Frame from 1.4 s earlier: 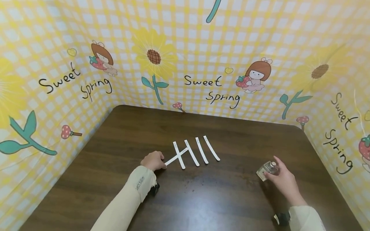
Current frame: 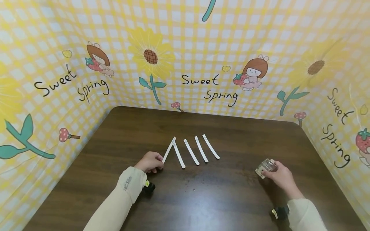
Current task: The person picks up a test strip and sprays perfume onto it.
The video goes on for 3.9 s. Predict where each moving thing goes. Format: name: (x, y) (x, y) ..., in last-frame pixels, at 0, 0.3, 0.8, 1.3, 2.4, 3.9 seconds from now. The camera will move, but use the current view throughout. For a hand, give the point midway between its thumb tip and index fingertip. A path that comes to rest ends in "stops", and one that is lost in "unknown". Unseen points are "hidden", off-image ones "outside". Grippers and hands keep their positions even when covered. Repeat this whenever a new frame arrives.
glass perfume bottle: (265, 169) (264, 168) (262, 159) (263, 151) (247, 150) (239, 147)
white paper test strip: (169, 150) (170, 149) (175, 147) (178, 145) (194, 147) (197, 156)
left hand: (157, 164) (159, 163) (164, 161) (167, 161) (182, 164) (182, 171)
right hand: (259, 167) (257, 167) (256, 156) (256, 146) (239, 139) (228, 142)

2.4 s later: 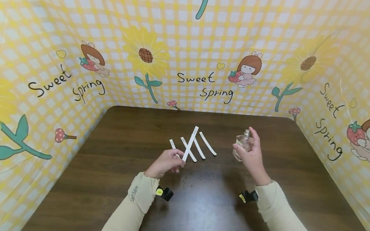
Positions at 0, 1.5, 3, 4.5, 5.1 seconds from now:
glass perfume bottle: (242, 145) (235, 143) (249, 144) (255, 152) (252, 151)
white paper test strip: (190, 144) (194, 152) (164, 145) (154, 151) (154, 152)
left hand: (179, 161) (179, 168) (158, 160) (149, 160) (146, 162)
right hand: (235, 134) (224, 138) (239, 138) (244, 146) (242, 146)

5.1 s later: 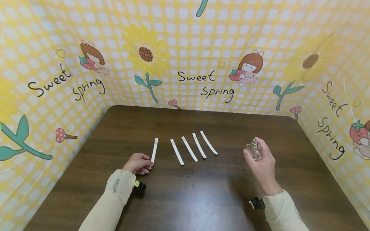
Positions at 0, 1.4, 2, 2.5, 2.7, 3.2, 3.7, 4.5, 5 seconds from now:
glass perfume bottle: (253, 150) (254, 153) (254, 154) (253, 155) (252, 155) (250, 155) (244, 152) (239, 147) (236, 147)
white paper test strip: (177, 152) (177, 151) (182, 149) (184, 152) (183, 151) (183, 151) (189, 144) (199, 141) (200, 143)
left hand: (147, 161) (175, 159) (173, 159) (171, 160) (171, 161) (169, 162) (175, 155) (183, 154) (184, 157)
right hand: (243, 145) (243, 148) (243, 149) (242, 150) (241, 150) (239, 150) (233, 147) (228, 142) (226, 142)

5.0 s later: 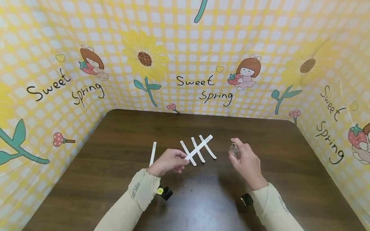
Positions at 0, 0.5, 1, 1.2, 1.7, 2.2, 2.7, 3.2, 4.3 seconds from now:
glass perfume bottle: (235, 151) (235, 150) (233, 151) (232, 151) (242, 161) (238, 162) (247, 166) (253, 172) (258, 173)
white paper test strip: (199, 147) (199, 153) (199, 155) (199, 156) (192, 151) (193, 152) (175, 148) (164, 148) (164, 151)
left hand: (183, 161) (183, 166) (181, 167) (181, 167) (177, 162) (178, 162) (168, 158) (160, 156) (159, 159)
right hand: (224, 146) (224, 145) (222, 146) (222, 146) (232, 154) (229, 157) (237, 159) (244, 164) (250, 165)

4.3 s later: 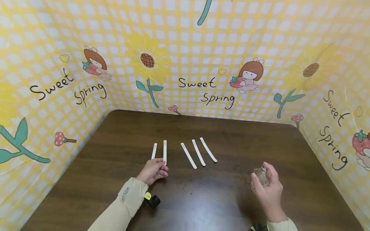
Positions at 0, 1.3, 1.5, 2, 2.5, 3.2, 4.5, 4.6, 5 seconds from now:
glass perfume bottle: (260, 178) (257, 176) (257, 177) (255, 177) (252, 178) (255, 180) (256, 180) stops
white paper test strip: (188, 156) (188, 156) (188, 156) (188, 156) (188, 155) (188, 154) (197, 153) (197, 154) (194, 152)
left hand: (159, 161) (160, 164) (160, 164) (167, 156) (187, 164) (189, 164) (182, 164) (182, 164) (178, 161)
right hand: (252, 169) (249, 166) (249, 168) (248, 171) (244, 171) (246, 171) (246, 173) stops

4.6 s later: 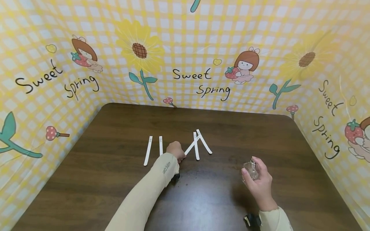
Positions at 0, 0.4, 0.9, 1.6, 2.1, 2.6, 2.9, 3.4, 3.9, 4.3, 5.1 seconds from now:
glass perfume bottle: (250, 171) (252, 171) (252, 171) (253, 171) (250, 167) (242, 164) (231, 158) (226, 146) (225, 142) (226, 139) (234, 136)
white paper test strip: (192, 146) (189, 144) (189, 142) (179, 132) (182, 132) (179, 144) (182, 145) (182, 145) (185, 147) (184, 147) (174, 147)
left hand: (178, 156) (174, 154) (173, 153) (168, 143) (168, 144) (163, 156) (165, 157) (165, 157) (167, 160) (166, 160) (154, 159)
right hand: (241, 164) (243, 165) (242, 162) (243, 163) (240, 159) (232, 159) (219, 153) (214, 143) (214, 138) (215, 134) (222, 131)

